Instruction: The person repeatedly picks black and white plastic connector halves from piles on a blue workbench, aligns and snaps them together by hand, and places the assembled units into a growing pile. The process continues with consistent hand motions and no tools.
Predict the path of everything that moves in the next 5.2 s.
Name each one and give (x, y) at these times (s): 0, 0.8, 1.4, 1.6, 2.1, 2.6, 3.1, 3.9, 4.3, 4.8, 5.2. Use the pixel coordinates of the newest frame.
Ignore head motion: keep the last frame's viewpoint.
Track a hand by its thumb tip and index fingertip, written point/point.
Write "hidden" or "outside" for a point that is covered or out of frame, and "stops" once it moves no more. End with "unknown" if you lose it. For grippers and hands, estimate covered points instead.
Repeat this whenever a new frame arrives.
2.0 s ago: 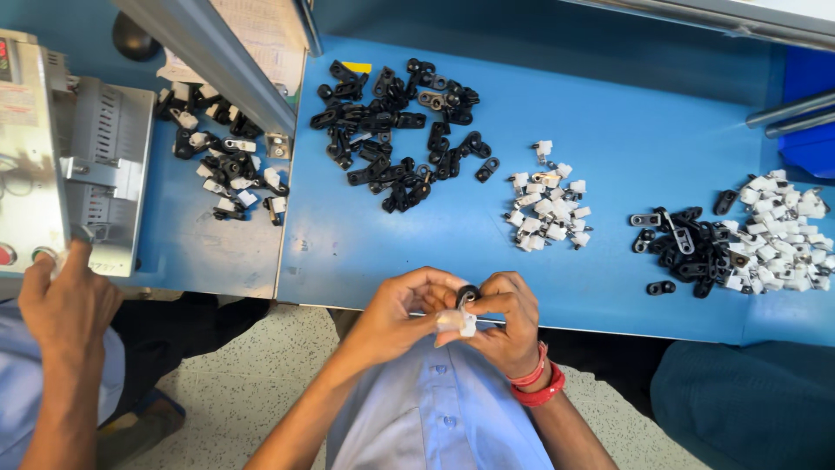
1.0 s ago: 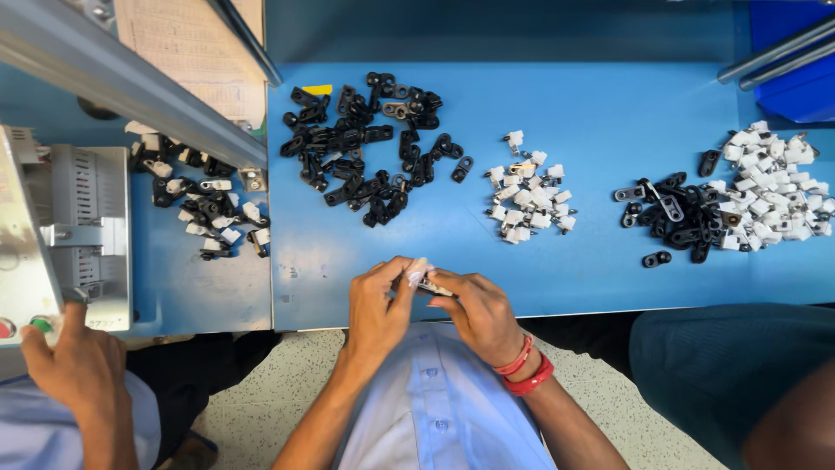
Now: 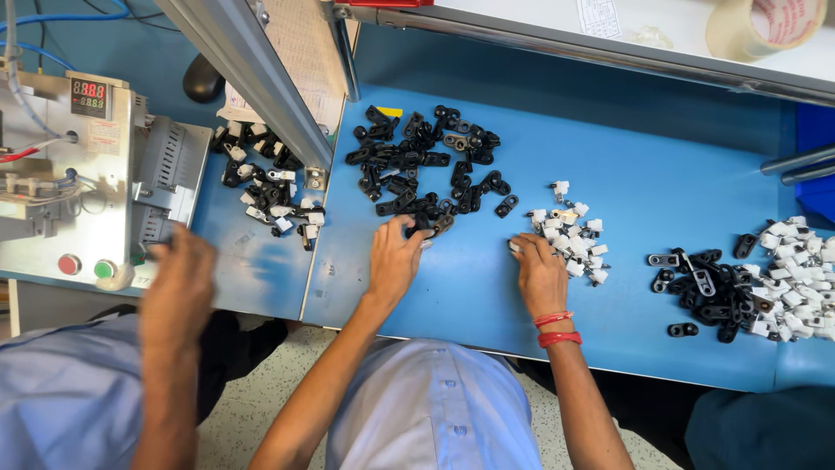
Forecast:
black connector half: (417, 231) (459, 270) (467, 289) (474, 288) (489, 327) (500, 371) (484, 317) (500, 319) (491, 325) (516, 328) (517, 317)
white connector half: (517, 244) (483, 264) (484, 288) (488, 281) (493, 309) (500, 351) (493, 333) (515, 336) (507, 341) (521, 353) (520, 339)
left hand: (427, 246)/(430, 233) (441, 293)/(442, 268) (481, 296)/(470, 269) (487, 298)/(483, 268) (477, 305)/(490, 319) (490, 345)/(485, 337) (473, 335)/(473, 313) (488, 330)/(493, 325) (474, 327)/(478, 324) (482, 328)/(504, 316) (491, 327)/(502, 311)
right hand: (519, 254)/(516, 241) (485, 274)/(485, 260) (492, 295)/(489, 279) (494, 285)/(495, 269) (488, 314)/(479, 300) (513, 347)/(497, 330) (487, 341)/(494, 315) (515, 330)/(531, 323) (494, 344)/(516, 333) (502, 366)/(531, 338) (497, 354)/(534, 328)

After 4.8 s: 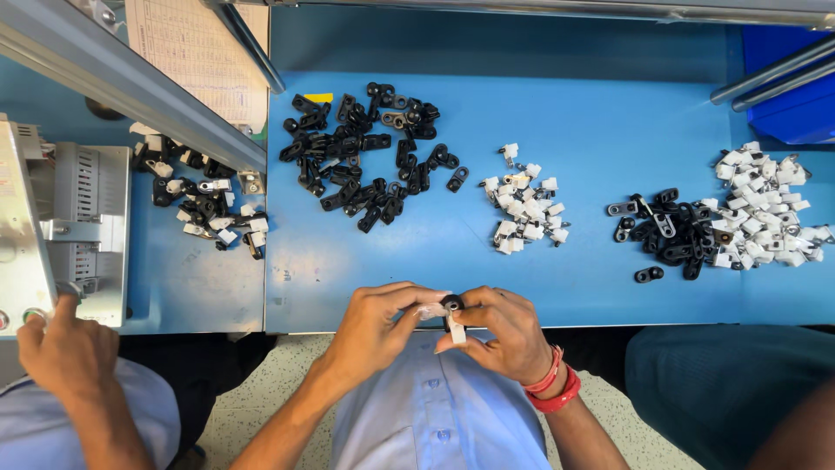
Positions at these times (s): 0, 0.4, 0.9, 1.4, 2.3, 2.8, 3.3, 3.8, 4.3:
black connector half: (451, 304) (455, 292) (350, 265) (296, 229) stops
white connector half: (457, 330) (459, 315) (353, 270) (287, 223) stops
black connector half: hidden hidden (366, 224) (366, 224) (417, 304) (426, 329) (413, 299) (468, 304) (440, 311)
white connector half: hidden hidden hidden (472, 231) (428, 287) (424, 315) (423, 315) (481, 305) (460, 322)
left hand: (417, 310)/(438, 294) (431, 306)/(441, 288) (346, 268)/(336, 247) (372, 239)/(360, 217) (409, 293)/(416, 285) (406, 319)/(404, 306) (405, 317)/(410, 297) (440, 315)/(450, 304) (419, 318)/(430, 313)
right hand: (439, 347)/(463, 314) (434, 334)/(468, 302) (456, 281)/(468, 252) (470, 243)/(483, 231) (434, 297)/(430, 280) (433, 316)/(422, 302) (413, 330)/(428, 301) (456, 315)/(491, 297) (433, 325)/(456, 314)

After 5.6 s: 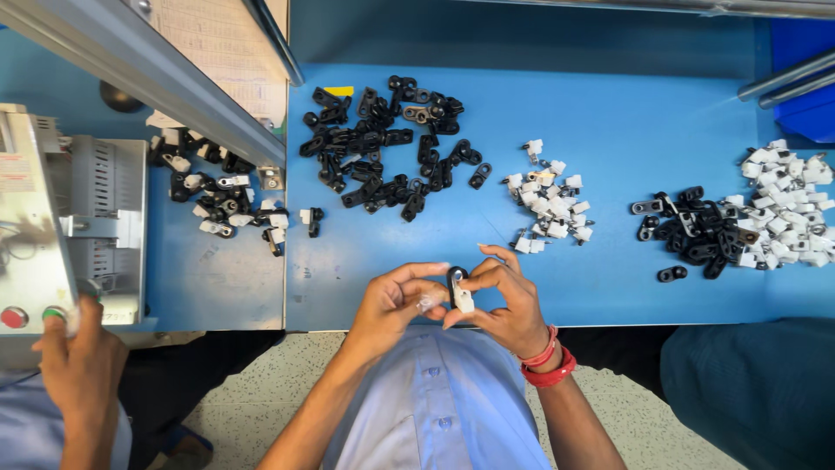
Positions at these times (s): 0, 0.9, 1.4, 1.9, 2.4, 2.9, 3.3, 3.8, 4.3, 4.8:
black connector half: hidden hidden (502, 267) (439, 332) (441, 290) (481, 299) (467, 288) (459, 290) (457, 307) (488, 304)
white connector half: hidden (496, 254) (526, 263) (459, 328) (455, 293) (493, 300) (480, 297) (479, 306) (470, 331) (497, 327)
left hand: (433, 295)/(444, 267) (442, 218)/(463, 197) (495, 256)/(504, 247) (434, 309)/(438, 315) (435, 304)/(433, 277) (451, 307)/(465, 295) (452, 294)/(462, 294) (443, 293)/(453, 290) (438, 295)/(451, 299) (474, 324)/(484, 295)
right hand: (448, 316)/(464, 282) (497, 262)/(498, 249) (522, 272)/(533, 252) (474, 320)/(458, 317) (451, 308)/(451, 276) (480, 314)/(507, 299) (470, 301)/(489, 285) (471, 323)/(482, 295) (451, 358)/(476, 321) (478, 353)/(503, 313)

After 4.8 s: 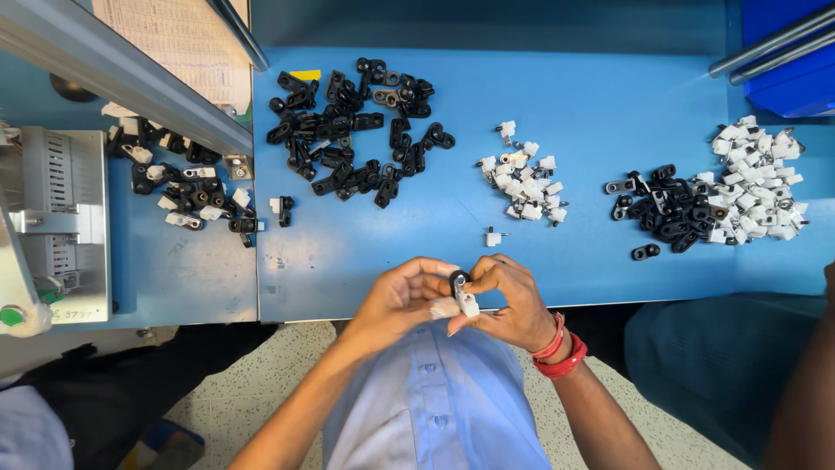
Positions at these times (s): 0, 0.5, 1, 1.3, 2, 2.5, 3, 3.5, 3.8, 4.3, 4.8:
black connector half: (459, 282) (438, 268) (230, 212) hidden hidden hidden hidden hidden hidden hidden hidden
white connector half: (468, 304) (455, 278) (237, 198) hidden hidden hidden hidden hidden hidden hidden hidden
black connector half: hidden hidden (388, 192) (388, 192) (409, 256) (388, 253) (356, 258) (420, 272) (417, 274) (424, 322) (413, 279)
white connector half: (493, 239) (493, 239) (467, 260) (453, 270) (427, 262) (402, 300) (400, 300) (424, 260) (432, 270) (438, 313) (428, 288)
left hand: (446, 303)/(456, 274) (421, 286)/(431, 262) (242, 215)/(220, 192) (377, 223)/(372, 202) (401, 265)/(402, 244) (381, 256)/(377, 239) (345, 262)/(344, 240) (410, 279)/(408, 254) (409, 289)/(406, 262) (417, 300)/(425, 303) (413, 299)/(405, 279)
right hand: (449, 331)/(473, 290) (435, 294)/(447, 263) (480, 259)/(481, 229) (449, 281)/(450, 263) (431, 269)/(431, 258) (440, 268)/(440, 257) (399, 299)/(392, 285) (435, 287)/(439, 263) (434, 283)/(439, 257) (452, 304)/(441, 294) (430, 302)/(432, 271)

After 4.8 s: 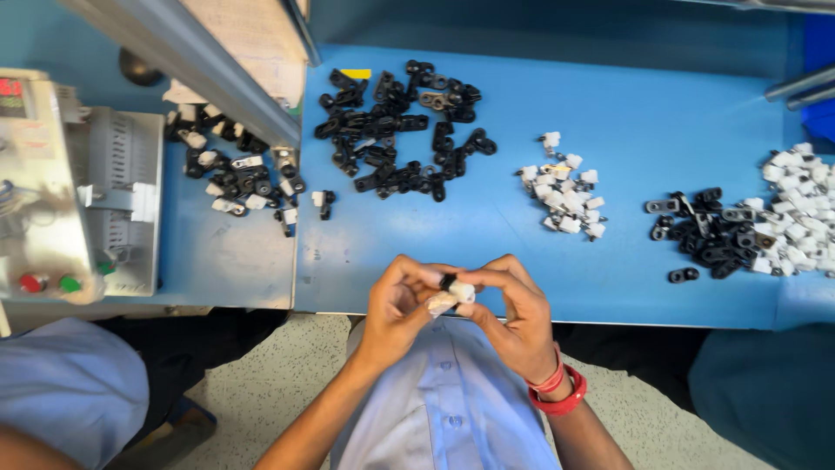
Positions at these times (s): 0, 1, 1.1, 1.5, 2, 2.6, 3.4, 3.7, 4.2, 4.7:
black connector half: (447, 281) (474, 288) (469, 294) (452, 297) (468, 300) (467, 293) hidden hidden hidden hidden
white connector half: (462, 291) (492, 301) (494, 303) (466, 324) (477, 328) (472, 316) hidden hidden hidden hidden
black connector half: hidden hidden hidden hidden hidden hidden hidden hidden (475, 249) (446, 308)
white connector half: hidden hidden hidden hidden hidden hidden (534, 211) (487, 232) (486, 248) (465, 304)
left hand: (444, 301)/(438, 280) (453, 294)/(460, 292) (445, 297)/(455, 297) (440, 298)/(446, 296) (459, 318)/(468, 299) (445, 309)/(456, 281) (381, 221)/(346, 182) (446, 194)/(451, 171) (478, 265)/(481, 231) (439, 287)/(455, 298)
right hand: (461, 305)/(466, 275) (476, 301)/(496, 288) (472, 303)/(494, 291) (452, 339)/(464, 307) (462, 348)/(480, 310) (455, 330)/(476, 297) (529, 215)/(534, 204) (490, 236)/(493, 226) (487, 256)/(493, 237) (469, 303)/(462, 290)

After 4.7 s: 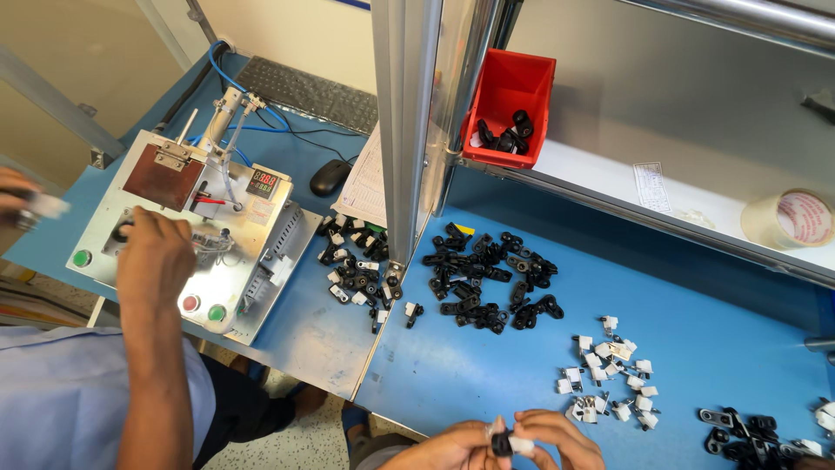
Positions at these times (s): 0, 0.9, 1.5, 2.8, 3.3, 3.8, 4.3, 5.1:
black connector half: (501, 444) (551, 424) (531, 410) (544, 407) (468, 370) hidden hidden hidden
white connector half: (521, 445) (554, 439) (547, 424) (543, 436) (463, 376) hidden hidden hidden
black connector half: hidden hidden hidden hidden hidden hidden (500, 377) outside
white connector half: hidden hidden hidden hidden hidden hidden (537, 405) outside
left hand: (498, 420)/(511, 436) (537, 426)/(541, 427) (515, 400)/(527, 413) (524, 428)/(532, 403) (456, 369)/(461, 351) (476, 335)/(473, 308) (496, 374)/(500, 355) (518, 442)/outside
right hand: (523, 446)/(521, 428) (547, 442)/(572, 430) (536, 422)/(561, 411) (523, 447)/(557, 420) (524, 416)/(539, 380) (550, 416)/(539, 387) (530, 409)/(543, 398) outside/(573, 468)

